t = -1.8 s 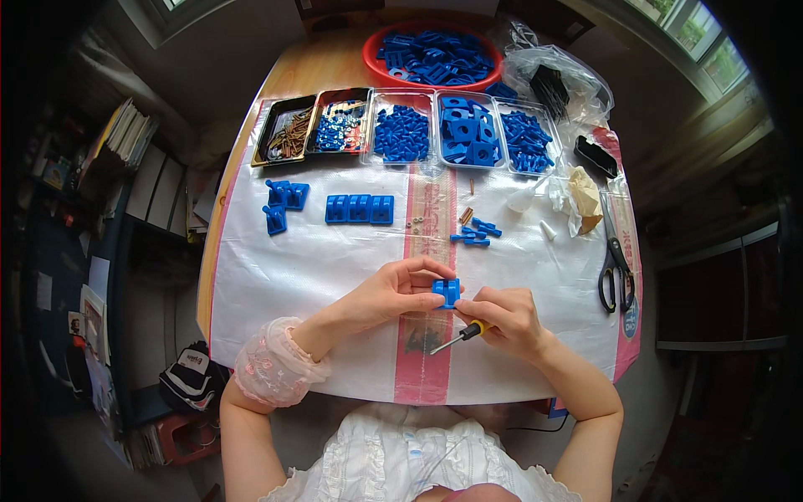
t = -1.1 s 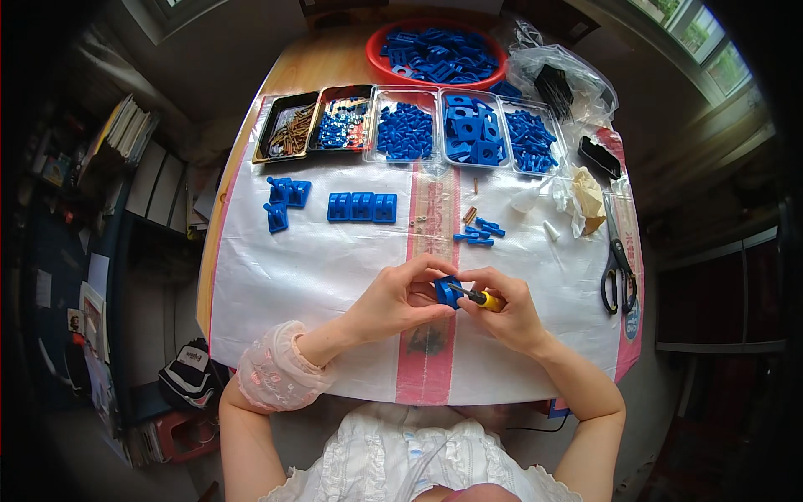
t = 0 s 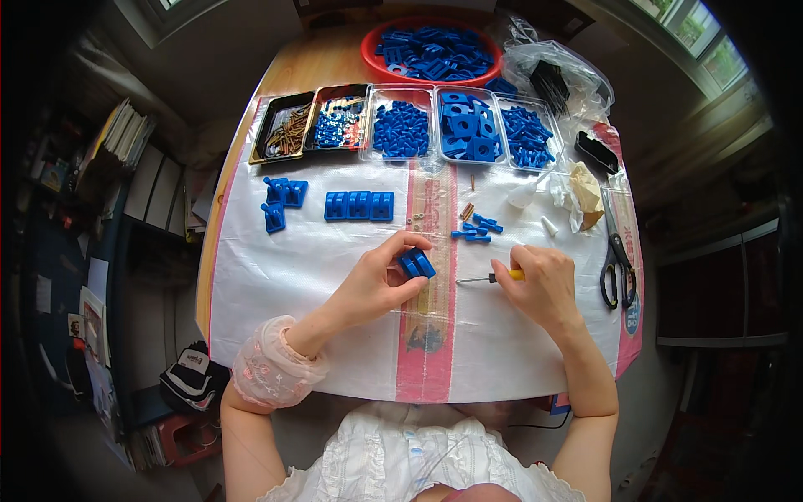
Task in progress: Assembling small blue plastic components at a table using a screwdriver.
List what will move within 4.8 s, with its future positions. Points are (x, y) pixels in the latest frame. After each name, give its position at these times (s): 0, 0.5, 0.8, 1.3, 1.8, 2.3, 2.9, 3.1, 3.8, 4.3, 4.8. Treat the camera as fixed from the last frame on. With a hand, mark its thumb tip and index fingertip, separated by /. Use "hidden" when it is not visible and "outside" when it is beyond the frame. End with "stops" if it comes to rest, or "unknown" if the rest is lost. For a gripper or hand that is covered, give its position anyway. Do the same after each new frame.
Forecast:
blue square plastic switch base: (417, 264) (422, 272) (425, 269) (436, 272) (432, 283) (439, 297) stops
yellow-handled screwdriver: (508, 275) (522, 264) stops
small blue plastic lever: (478, 237) (478, 237) (481, 249) (485, 250) (469, 273) (453, 291) hidden hidden hidden hidden hidden
left hand: (423, 282)/(428, 249) (432, 290)/(434, 254) (431, 289)/(428, 249) (425, 269)/(437, 255) (435, 290)/(445, 271) (441, 311)/(453, 288) (444, 319)/(454, 296) stops
right hand: (498, 264)/(521, 272) (491, 253)/(495, 243) (489, 257)/(493, 249) (489, 257)/(493, 252) (472, 283)/(469, 271) (463, 300)/(463, 291) (473, 315)/(465, 305) (469, 317)/(462, 309) (467, 302)/(468, 297) (460, 303)/(459, 298) (459, 313)/(453, 298)

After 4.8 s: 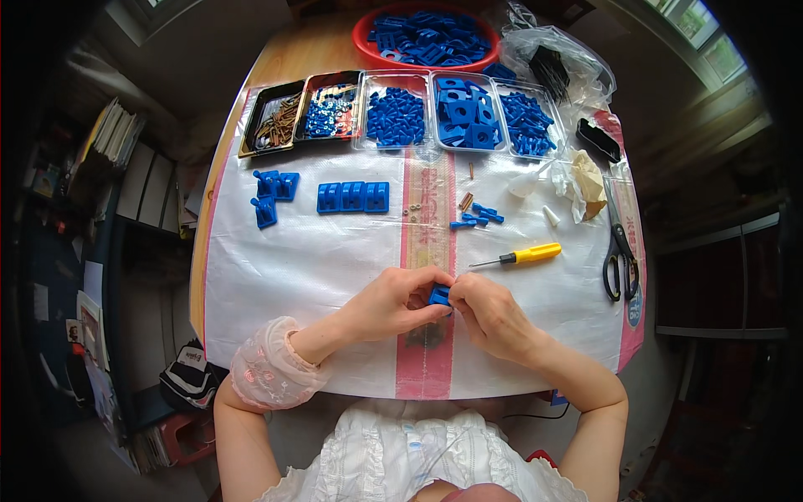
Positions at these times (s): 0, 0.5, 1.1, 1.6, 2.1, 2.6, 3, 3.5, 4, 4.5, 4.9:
right hand: (459, 307)/(452, 293) (458, 294)/(463, 290) (457, 292)/(464, 292) (456, 295)/(464, 291) (456, 297)/(465, 293) (458, 304)/(460, 292) (459, 306)/(462, 289) (461, 309)/(466, 294) (459, 302)/(471, 290) (462, 299)/(462, 288) (463, 299)/(460, 286)

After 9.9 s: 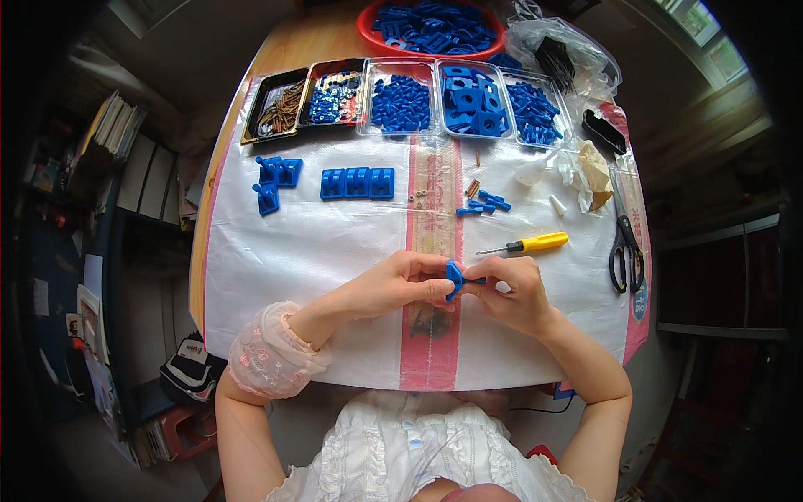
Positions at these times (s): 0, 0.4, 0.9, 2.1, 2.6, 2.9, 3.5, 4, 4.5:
blue square plastic switch base: (453, 279) (455, 276) (426, 231) (421, 219) (422, 221) (420, 220) (429, 222) (426, 235) (427, 240)
small blue plastic lever: (474, 281) (476, 275) (443, 216) (431, 199) (438, 201) (435, 201) (422, 209) (420, 222) (424, 235)
thin copper-colored metal pin: (478, 158) (478, 158) (478, 158) hidden (436, 223) (431, 228) (438, 228) (440, 226) (444, 233)
left hand: (453, 287)/(467, 284) (453, 282)/(466, 270) (424, 236)/(432, 218) (420, 227)/(418, 208) (429, 234)/(421, 214) (429, 234)/(417, 210) (416, 224)/(416, 201) (429, 245)/(434, 217) (430, 250)/(434, 223)
right hand: (464, 287)/(468, 277) (461, 287)/(463, 264) (504, 239)/(508, 222) (474, 161)/(471, 158) (450, 233)/(449, 223) (443, 252)/(441, 235) (450, 235)/(452, 229) (446, 232)/(447, 227) (444, 235)/(450, 234)

